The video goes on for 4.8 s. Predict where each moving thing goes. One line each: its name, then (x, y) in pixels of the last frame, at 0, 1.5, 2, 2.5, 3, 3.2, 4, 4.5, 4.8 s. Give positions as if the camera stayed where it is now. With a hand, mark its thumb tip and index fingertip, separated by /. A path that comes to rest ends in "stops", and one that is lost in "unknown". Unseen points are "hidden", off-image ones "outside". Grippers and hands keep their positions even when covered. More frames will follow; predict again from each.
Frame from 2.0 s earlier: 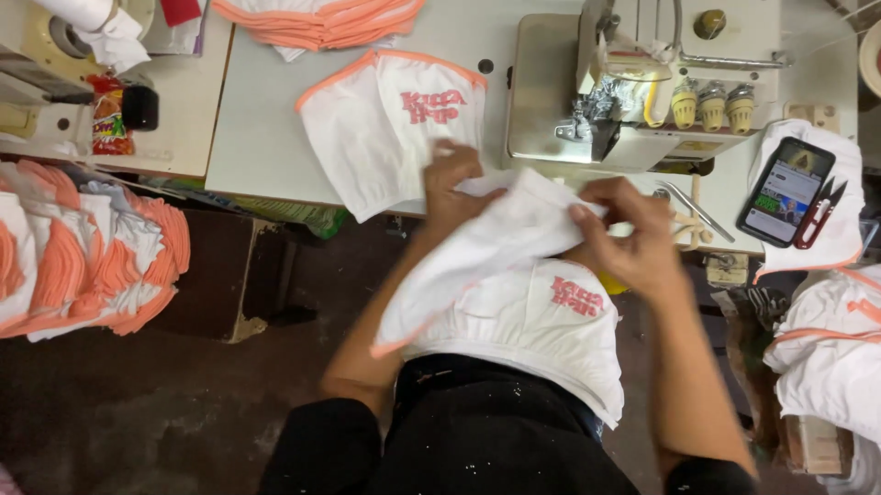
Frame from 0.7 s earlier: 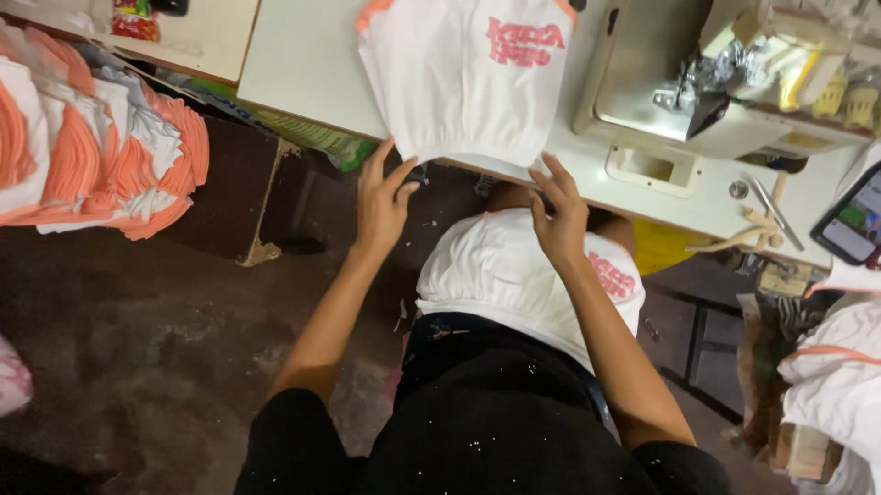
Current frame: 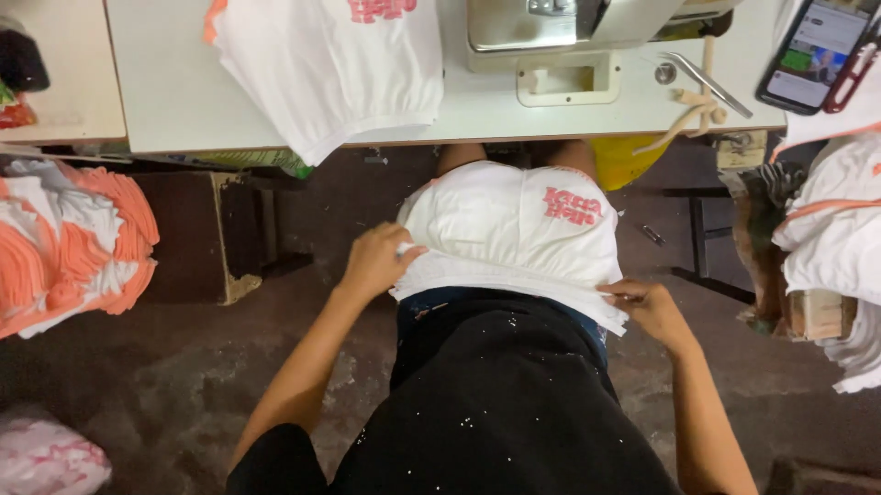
white shorts with orange trim: (509, 237) (523, 267) (482, 178) (508, 194) (397, 78) (411, 71) (425, 48) (445, 46) (442, 42)
left hand: (421, 251)/(409, 248) (348, 316)/(361, 314) (520, 131)/(507, 108) (542, 147)/(534, 131) outside outside/(540, 7) (537, 26)/(516, 26) (538, 38)/(558, 32) (538, 20)/(561, 20)
right hand: (607, 302)/(597, 289) (803, 179)/(805, 161) (534, 121)/(529, 92) (548, 135)/(552, 124) (558, 13)/(560, 12) (564, 8)/(565, 13) (518, 82)/(531, 87) (552, 105)/(544, 111) (555, 85)/(548, 95)

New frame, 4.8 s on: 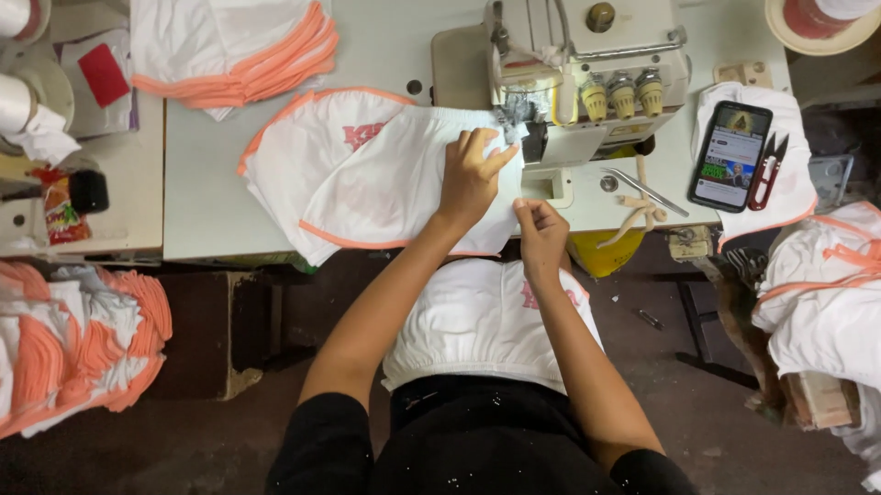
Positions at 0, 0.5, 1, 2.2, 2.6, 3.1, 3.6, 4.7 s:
white shorts with orange trim: (410, 182) (437, 181) (412, 179) (436, 162) (418, 133) (414, 136) (445, 200) (433, 290)
left hand: (497, 153)/(515, 153) (497, 105)/(491, 38) (497, 160)/(498, 163) (488, 225)/(513, 210) (474, 168)/(500, 143) (469, 153)/(465, 118) (500, 249)/(482, 207) (489, 204)/(459, 184)
right hand: (515, 199)/(511, 207) (503, 210)/(522, 238) (506, 228)/(500, 229) (517, 227)/(516, 230) (517, 161)/(525, 184) (502, 164)/(496, 186) (508, 194)/(504, 214) (486, 209)/(494, 202)

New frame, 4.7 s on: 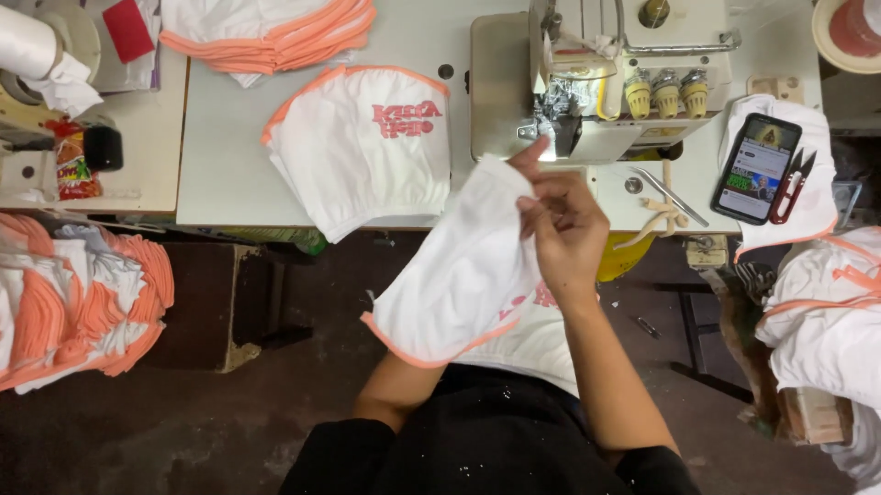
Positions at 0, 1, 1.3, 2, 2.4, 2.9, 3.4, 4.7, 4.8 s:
white shorts with orange trim: (457, 272) (379, 140) (360, 110) (346, 109) stops
white shorts with orange trim: (530, 344) (530, 344) (530, 344) (499, 317) (525, 324) (488, 298) (482, 271) (444, 170) (445, 168)
left hand: (527, 189)/(497, 166) (202, 111)/(213, 111) (282, 188)/(282, 194) (409, 361)/(408, 357) (393, 333)/(394, 333) (515, 247)/(509, 207) (509, 229)/(500, 222) (531, 118)/(525, 99) (532, 116)/(524, 98)
right hand: (525, 192)/(534, 186) (435, 53)/(449, 58) (427, 162)/(422, 157) (593, 400)/(599, 388) (666, 360)/(676, 355) (537, 211)/(541, 198) (525, 225)/(522, 215) (559, 127)/(557, 131) (561, 130)/(558, 131)

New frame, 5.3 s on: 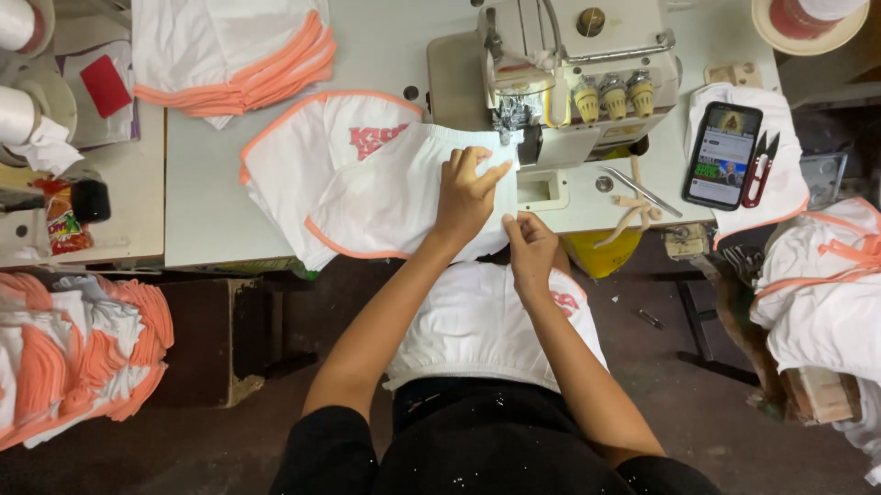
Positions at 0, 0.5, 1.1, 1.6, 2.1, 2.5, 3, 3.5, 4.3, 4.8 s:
white shorts with orange trim: (410, 195) (426, 194) (436, 188) (423, 191) (421, 180) (432, 175) (432, 176) (425, 147) (406, 167) (437, 209)
left hand: (492, 173)/(508, 168) (464, 114)/(480, 113) (487, 106)/(486, 97) (457, 141)/(458, 142) (502, 172)/(483, 128) (492, 249)/(505, 248) (485, 241)/(509, 223) (469, 189)/(493, 168) (460, 194)/(446, 157) (511, 249)/(499, 212)
right hand: (506, 217)/(504, 220) (500, 205)/(510, 218) (508, 215)/(505, 234) (497, 220)/(499, 222) (509, 209)/(510, 214) (522, 210)/(497, 226) (521, 239)/(516, 243) (511, 187)/(512, 190) (472, 166)/(466, 186) (525, 188)/(520, 209)

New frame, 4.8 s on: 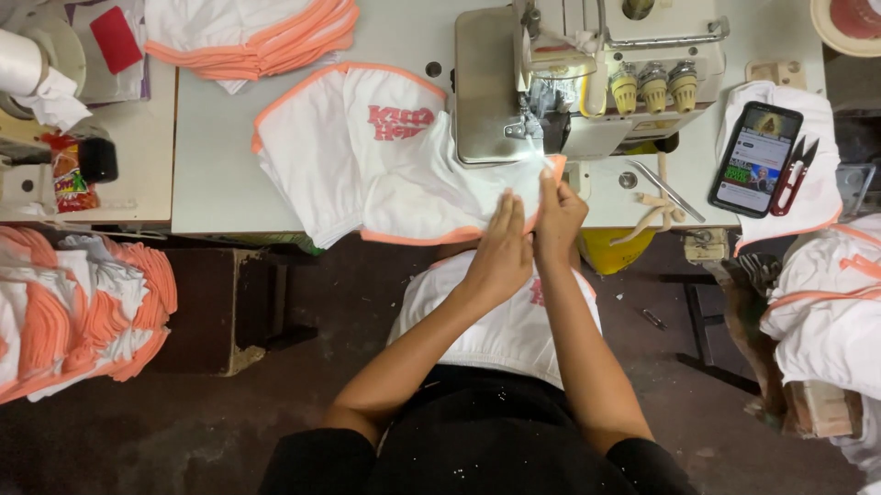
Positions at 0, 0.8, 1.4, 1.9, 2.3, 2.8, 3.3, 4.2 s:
white shorts with orange trim: (454, 193) (403, 289) (443, 261) (259, 236) (249, 169) (336, 158) stops
white shorts with orange trim: (498, 323) (498, 323) (498, 323) (498, 323) (498, 323) (500, 315) (499, 318) (487, 271)
left hand: (528, 240)/(518, 201) (489, 192)/(473, 178) (449, 253)/(405, 242) (197, 139)/(211, 133) (287, 222)/(283, 232) (417, 365)/(412, 359) (412, 297)/(414, 299) (503, 228)/(491, 217)
right hand: (547, 177)/(540, 199) (492, 222)/(496, 188) (537, 253)/(567, 248) (411, 75)/(421, 74) (419, 193)/(406, 191) (593, 373)/(588, 362) (592, 388)/(587, 373) (510, 218)/(507, 203)

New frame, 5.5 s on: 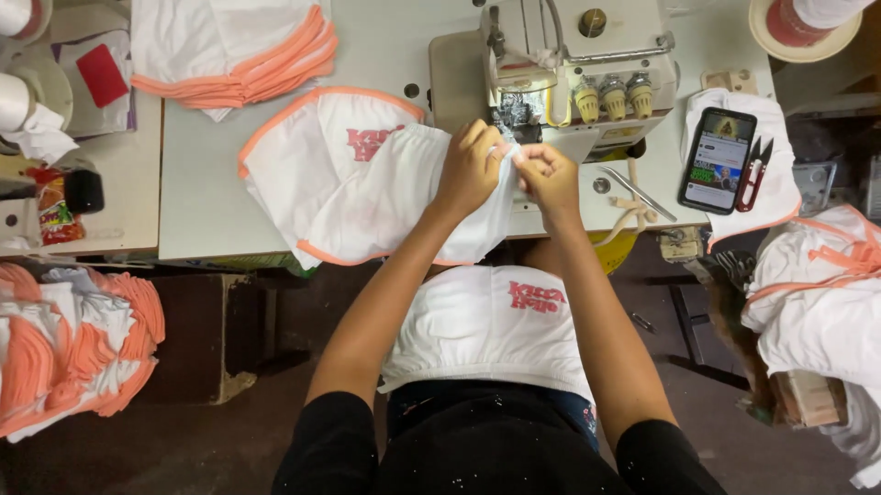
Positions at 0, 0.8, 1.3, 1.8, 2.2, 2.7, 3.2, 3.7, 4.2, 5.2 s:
white shorts with orange trim: (406, 199) (403, 185) (404, 186) (434, 184) (434, 183) (428, 162) (440, 142) (439, 128) (413, 123) (450, 201)
left hand: (510, 146)/(498, 150) (489, 156)/(500, 155) (490, 152)/(507, 154) (490, 109)/(496, 98) (446, 115)/(451, 133) (495, 162)/(482, 122) (480, 220)/(500, 164) (464, 188)/(495, 159) (455, 129)/(466, 101) (533, 222)/(521, 191)
right hand: (516, 156)/(518, 155) (500, 200)/(502, 208) (508, 200)/(505, 205) (500, 208)/(498, 214) (504, 226)/(519, 251) (507, 248)/(502, 252) (508, 211)/(507, 213) (509, 176)/(512, 189) (510, 162)/(505, 187) (541, 165)/(539, 187)

